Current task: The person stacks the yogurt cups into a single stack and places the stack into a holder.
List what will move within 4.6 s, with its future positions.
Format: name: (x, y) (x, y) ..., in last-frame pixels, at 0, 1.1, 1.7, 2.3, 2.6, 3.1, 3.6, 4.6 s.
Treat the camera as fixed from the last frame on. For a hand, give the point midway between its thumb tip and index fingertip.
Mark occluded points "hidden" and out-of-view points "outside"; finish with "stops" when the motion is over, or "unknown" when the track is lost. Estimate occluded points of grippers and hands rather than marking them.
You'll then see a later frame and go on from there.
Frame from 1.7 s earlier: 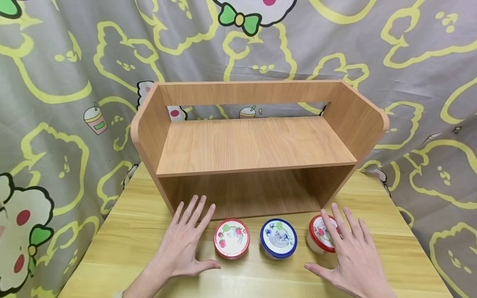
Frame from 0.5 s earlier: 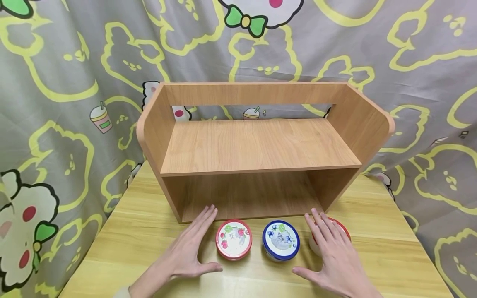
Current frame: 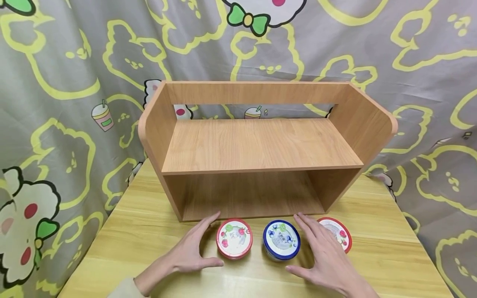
blue-lidded blueberry yogurt cup: (281, 240) (280, 239) (280, 240) (280, 238) (279, 236) (280, 231) (277, 222) (259, 219)
right hand: (291, 244) (282, 243) (283, 243) (281, 240) (281, 238) (281, 232) (278, 224) (259, 222)

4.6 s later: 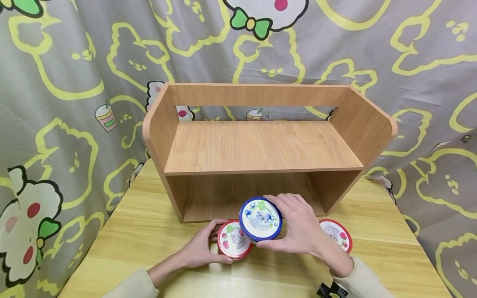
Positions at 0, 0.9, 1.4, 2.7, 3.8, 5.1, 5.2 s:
red-lidded strawberry yogurt cup: (235, 240) (232, 246) (233, 249) stops
blue-lidded blueberry yogurt cup: (260, 220) (243, 226) (240, 229) stops
right hand: (261, 223) (244, 228) (240, 230) (237, 230) (269, 229) (329, 235) (332, 237)

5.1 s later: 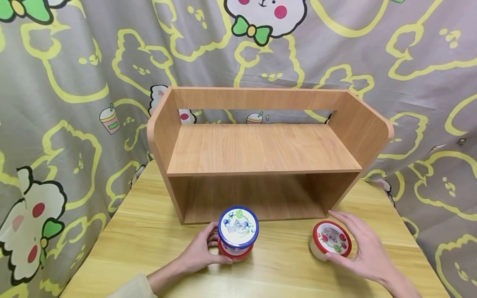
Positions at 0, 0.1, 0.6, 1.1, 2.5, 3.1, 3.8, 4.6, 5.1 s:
red-lidded strawberry yogurt cup: (330, 241) (330, 241) (330, 241) (330, 241) (328, 240) (326, 239) (322, 235) (313, 223) (307, 218)
right hand: (329, 236) (332, 237) (339, 243) (339, 246) (335, 244) (333, 243) (328, 239) (320, 226) (313, 221)

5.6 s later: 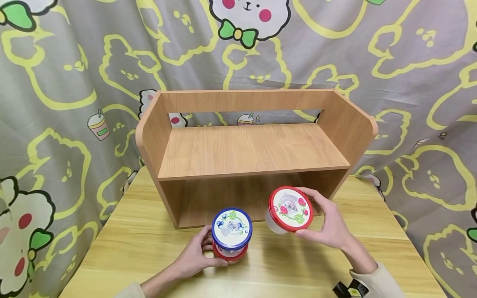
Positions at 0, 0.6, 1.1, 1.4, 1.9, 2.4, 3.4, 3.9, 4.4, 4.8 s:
red-lidded strawberry yogurt cup: (288, 210) (279, 207) (262, 206) (255, 208) (245, 211) (240, 213) (233, 214) stops
right hand: (296, 213) (285, 208) (268, 206) (261, 207) (251, 209) (245, 211) (238, 210) (239, 208) (255, 209) (275, 211)

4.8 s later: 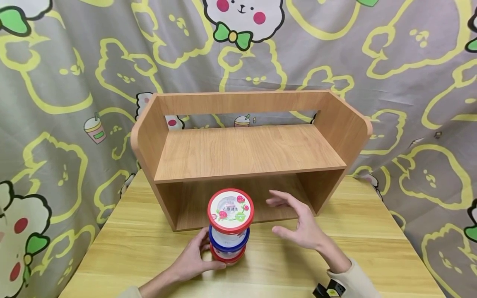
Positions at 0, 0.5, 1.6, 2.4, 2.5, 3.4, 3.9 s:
right hand: (271, 212) (292, 214) (337, 198) (342, 185) stops

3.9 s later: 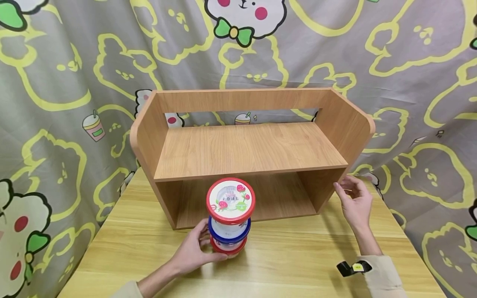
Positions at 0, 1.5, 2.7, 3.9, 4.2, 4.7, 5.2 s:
red-lidded strawberry yogurt cup: (228, 247) (234, 225) (230, 192) (227, 161) (228, 159) (232, 155) (235, 153)
blue-lidded blueberry yogurt cup: (229, 234) (235, 206) (229, 165) (227, 130) (229, 128) (234, 124) (237, 121)
red-lidded strawberry yogurt cup: (230, 207) (238, 169) (229, 115) (227, 79) (231, 77) (237, 74) (241, 72)
left hand: (223, 238) (227, 215) (223, 177) (218, 145) (220, 143) (222, 140) (227, 137)

